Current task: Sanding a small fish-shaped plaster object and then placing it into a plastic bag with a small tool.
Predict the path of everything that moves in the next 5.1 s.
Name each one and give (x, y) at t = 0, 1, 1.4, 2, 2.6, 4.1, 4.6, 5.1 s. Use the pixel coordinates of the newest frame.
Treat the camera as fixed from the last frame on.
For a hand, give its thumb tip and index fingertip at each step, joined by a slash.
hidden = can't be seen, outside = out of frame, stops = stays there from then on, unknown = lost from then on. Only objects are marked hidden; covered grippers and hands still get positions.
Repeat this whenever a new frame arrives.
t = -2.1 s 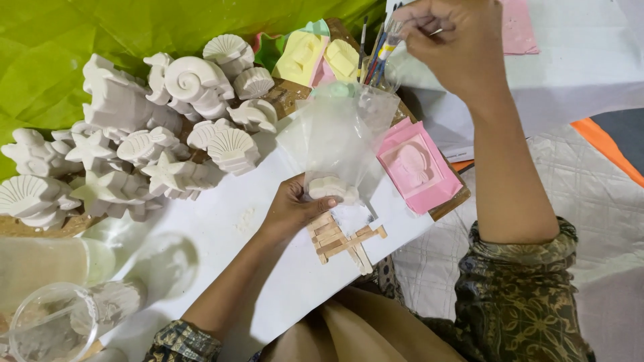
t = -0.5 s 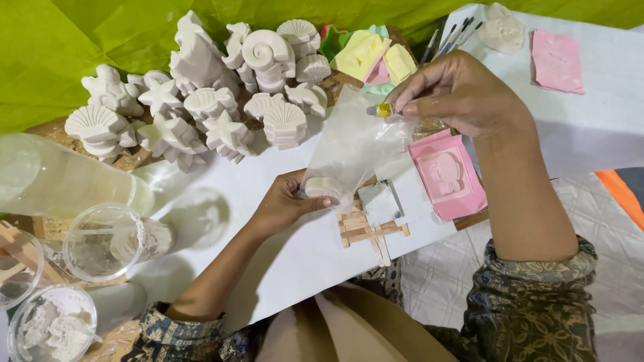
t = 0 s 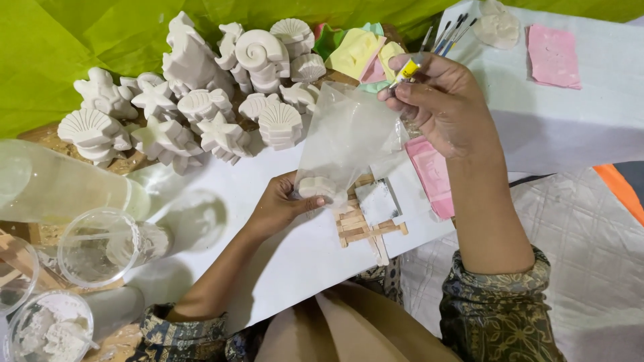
clear plastic bag: (347, 146) (345, 144) (343, 143) (340, 145) (339, 146) (296, 124) (298, 121) (320, 130)
small white plaster fish: (317, 187) (315, 186) (313, 186) (311, 185) (311, 185) (295, 171) stops
small yellow paint tube: (406, 71) (389, 86) (367, 115) (362, 139) (342, 185) (321, 153) (323, 154) (330, 167)
left hand: (324, 202)/(328, 183) (323, 201)/(326, 181) (321, 201)/(325, 181) (320, 201)/(323, 184) (320, 199)/(325, 172) (314, 177)/(300, 166) (312, 175)/(304, 164) (318, 177)/(310, 170)
right hand: (399, 90)/(393, 64) (394, 87)/(389, 73) (374, 110)/(370, 100) (367, 132)/(361, 129) (373, 133)/(366, 128) (317, 166)/(314, 157) (319, 160)/(318, 154) (330, 151)/(328, 150)

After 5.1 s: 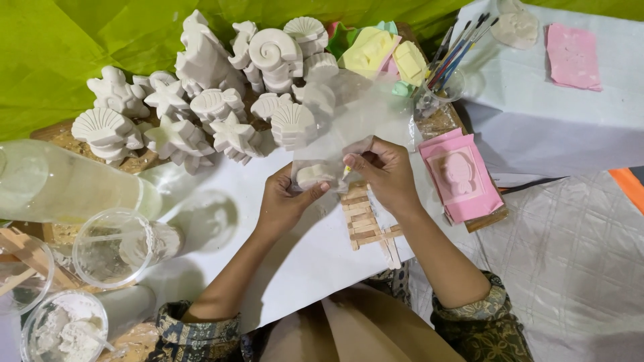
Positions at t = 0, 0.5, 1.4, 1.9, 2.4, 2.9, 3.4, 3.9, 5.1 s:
clear plastic bag: (337, 133) (323, 129) (305, 131) (305, 133) (308, 140) (311, 138) (341, 151) (360, 155) (360, 151)
small white plaster fish: (314, 175) (312, 175) (315, 180) (313, 181) (310, 184) (312, 183) (321, 194) (330, 200) (331, 201)
small yellow paint tube: (346, 171) (345, 166) (341, 163) (340, 166) (338, 172) (340, 172) (352, 188) (363, 199) (363, 200)
left hand: (335, 182)/(326, 173) (332, 182)/(322, 175) (337, 184)/(323, 173) (333, 182)/(323, 167) (338, 191)/(324, 175) (342, 190)/(329, 177) (348, 208)/(339, 191) (351, 218)/(346, 200) (349, 216)/(352, 189)
right hand: (347, 155)/(345, 154) (339, 172)/(338, 159) (341, 172)/(333, 160) (338, 176)/(332, 156) (330, 190)/(330, 172) (335, 181)/(335, 168) (354, 161)/(351, 157) (389, 143)/(390, 145) (501, 17)/(497, 29)

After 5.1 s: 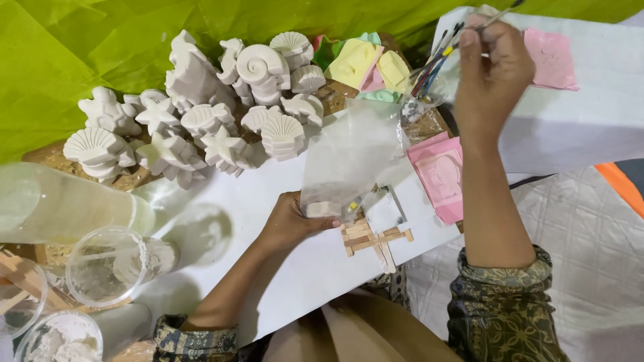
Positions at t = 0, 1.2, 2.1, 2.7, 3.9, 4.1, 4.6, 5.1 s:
clear plastic bag: (348, 159) (343, 165) (330, 173) (333, 172) (271, 190) (258, 196) (256, 190) (250, 192)
small white plaster fish: (322, 209) (315, 211) (313, 210) (314, 209) hidden hidden (259, 211) (250, 216)
small yellow paint tube: (353, 206) (346, 206) (344, 205) (345, 203) hidden hidden hidden (272, 209)
thin black paintbrush with yellow band: (465, 38) (328, 146) (312, 174) (311, 184) (270, 187) (257, 193) (244, 190) (242, 191)
left hand: (340, 223)/(342, 196) (334, 224)/(335, 200) (332, 223)/(334, 196) (333, 225)/(323, 214) (274, 213)/(261, 212) (258, 213)/(242, 210) (244, 199)/(234, 200) (241, 196)/(238, 199)
right hand: (469, 28)/(468, 39) (344, 110)/(346, 108) (316, 162)/(320, 156) (319, 143)/(337, 154) (271, 201)/(268, 188) (262, 207)/(257, 190) (264, 192)/(263, 159) (235, 154)/(246, 153)

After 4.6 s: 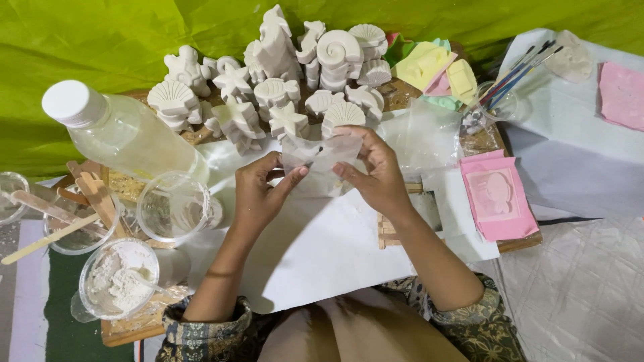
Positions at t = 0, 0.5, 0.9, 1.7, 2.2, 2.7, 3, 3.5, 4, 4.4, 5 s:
clear plastic bag: (322, 163) (320, 163) (321, 164) (318, 164) (312, 162) (309, 160) stops
small white plaster fish: (320, 183) (315, 185) (313, 184) (311, 184) (308, 181) (304, 179) (303, 178) (301, 179) (301, 179) stops
small yellow paint tube: hidden (337, 182) (335, 183) (332, 184) hidden hidden hidden hidden hidden (322, 177) (323, 178)
thin black paintbrush with yellow band: (311, 161) (313, 160) (311, 163) (308, 163) (308, 159) (303, 161) (303, 162) (302, 164) (302, 166) stops
left hand: (307, 169)/(296, 169) (306, 166)/(301, 168) (307, 165)/(299, 168) (306, 164)/(299, 161) (299, 164)/(291, 164) (299, 163)/(290, 163) (299, 165)/(289, 163) (296, 166)/(285, 162) (296, 166)/(287, 161) (296, 162)/(284, 158) (288, 147)/(284, 155)
right hand: (332, 165)/(336, 134) (324, 121)/(330, 123) (321, 146)/(321, 142) (326, 141)/(317, 142) (328, 125)/(321, 138) (322, 142)/(319, 139) (320, 150)/(324, 137) (353, 127)/(364, 133) (342, 125)/(351, 136) (298, 130)/(303, 100) (329, 130)/(327, 132)

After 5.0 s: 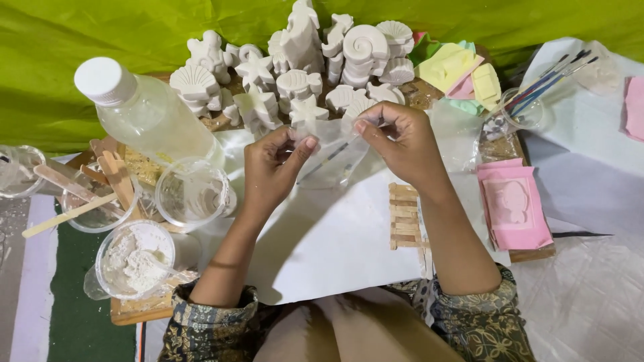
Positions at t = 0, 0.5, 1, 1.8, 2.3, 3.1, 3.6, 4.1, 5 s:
clear plastic bag: (330, 153) (331, 150) (332, 148) (336, 148) (345, 157) (339, 160) (341, 155) (342, 157) (337, 160)
thin black paintbrush with yellow band: (324, 162) (324, 163) (327, 160) (331, 163) (336, 166) (331, 160) (332, 155) (333, 151) (331, 156)
left hand: (314, 139)/(309, 147) (306, 125)/(306, 128) (318, 145)/(298, 119) (319, 137)/(315, 145) (337, 142)/(332, 144) (301, 160)/(307, 154) (326, 169)/(320, 152) (327, 164)/(318, 155) (321, 160)/(312, 152)
right hand: (357, 124)/(355, 127) (367, 122)/(360, 105) (366, 120)/(359, 106) (345, 159)/(349, 147) (347, 161)/(353, 151) (354, 148)/(354, 143) (356, 146)/(356, 140) (371, 147)/(364, 148) (360, 148)/(356, 150)

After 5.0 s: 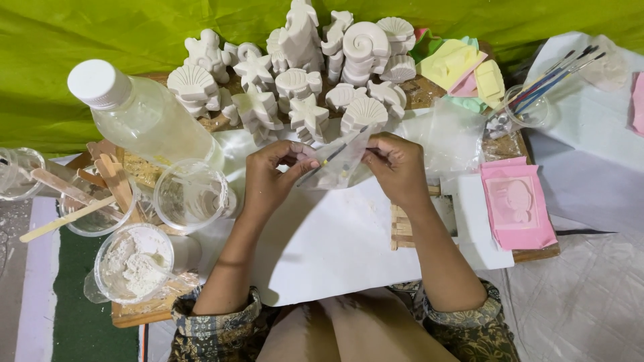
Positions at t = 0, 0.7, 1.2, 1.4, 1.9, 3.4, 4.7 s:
clear plastic bag: (337, 161) (335, 160) (336, 161) (336, 161) (336, 162) (330, 124) (336, 136)
small white plaster fish: (326, 178) (322, 177) (321, 178) (322, 178) (324, 178) (328, 172) (304, 173)
small yellow paint tube: (343, 174) (339, 173) (335, 174) (336, 174) (337, 174) (341, 158) (327, 166)
thin black paintbrush with yellow band: (331, 157) (331, 155) (331, 156) (331, 156) (331, 157) (327, 112) (342, 122)
left hand: (321, 161)/(312, 154) (319, 159)/(311, 156) (320, 162)/(308, 157) (315, 161)/(305, 159) (316, 161)/(309, 156) (314, 182)/(286, 184) (295, 181)/(286, 162)
right hand: (360, 149)/(357, 151) (359, 147)/(362, 155) (360, 135)/(364, 153) (360, 128)/(363, 150) (357, 153)/(362, 158) (353, 95)/(353, 103) (332, 133)/(343, 110)

